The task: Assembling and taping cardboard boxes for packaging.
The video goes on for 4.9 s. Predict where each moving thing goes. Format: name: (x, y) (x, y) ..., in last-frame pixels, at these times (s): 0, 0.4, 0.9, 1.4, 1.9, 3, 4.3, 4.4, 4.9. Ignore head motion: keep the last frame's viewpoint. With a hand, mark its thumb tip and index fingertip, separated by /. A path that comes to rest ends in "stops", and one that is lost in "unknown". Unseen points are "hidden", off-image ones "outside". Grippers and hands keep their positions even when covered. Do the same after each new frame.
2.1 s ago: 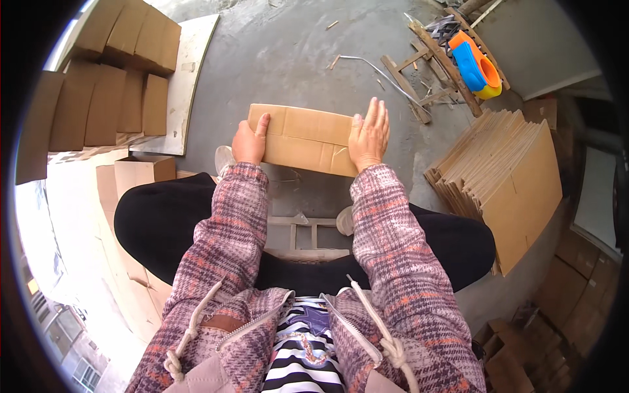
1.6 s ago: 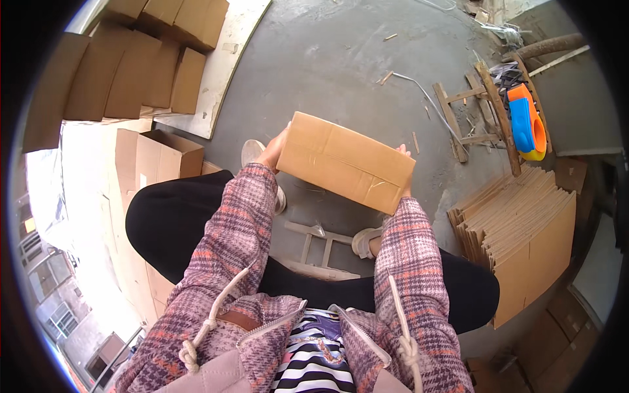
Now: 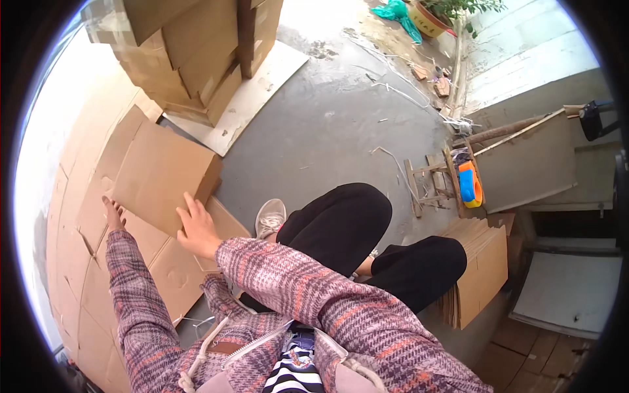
taped cardboard box: (165, 177) (178, 177) (167, 175) (173, 170) (148, 204) (136, 171) stops
open cardboard box: (209, 152) (209, 152) (200, 155) (211, 151) (196, 182) (108, 161) (160, 114) stops
large flattened cardboard sheet: (177, 267) (177, 267) (177, 267) (177, 267) (177, 267) (177, 267) (177, 267) (177, 267) (215, 210)
left hand: (100, 200)/(109, 200) (143, 180)/(128, 171) (251, 143)/(257, 123) (278, 167)/(285, 151) (223, 228)/(222, 211) (120, 187)/(115, 183) (235, 224)/(245, 216) (240, 234)/(250, 222) (258, 254)/(256, 248)
right hand: (179, 230)/(177, 204) (179, 202)/(181, 187) (258, 184)/(259, 170) (276, 179)/(276, 173) (283, 179)/(281, 174) (271, 193)/(270, 185) (278, 181)/(272, 158) (309, 176)/(304, 154) (342, 289)/(345, 287)

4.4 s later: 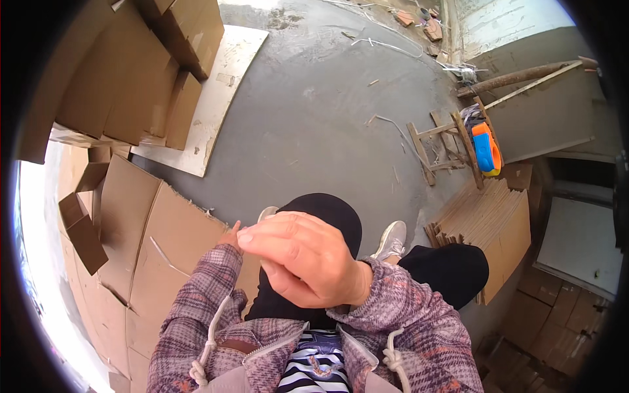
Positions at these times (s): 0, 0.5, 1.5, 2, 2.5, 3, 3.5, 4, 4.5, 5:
large flattened cardboard sheet: (162, 246) (173, 254) (154, 277) (180, 277) (214, 250) (280, 228) (316, 210) (314, 198) (313, 188) (325, 189)
small wooden stool: hidden (355, 282) (342, 305) (365, 296) hidden hidden hidden hidden hidden hidden
left hand: (237, 247)/(244, 231) (261, 262)/(258, 254) (237, 272)/(227, 269) (264, 273)/(266, 263) (290, 257)/(284, 244) (345, 227)/(341, 216) (351, 237)/(351, 207) (316, 273)/(318, 257) (328, 273)/(326, 256) (348, 273)/(348, 255)
right hand: (276, 249)/(258, 229) (355, 287)/(357, 279) (366, 332)/(360, 328) (374, 304)/(371, 292) (399, 230)/(394, 223) (373, 230)/(368, 220) (378, 205)/(377, 204) (402, 178)/(400, 179) (386, 196)/(379, 197) (394, 193)/(387, 194)

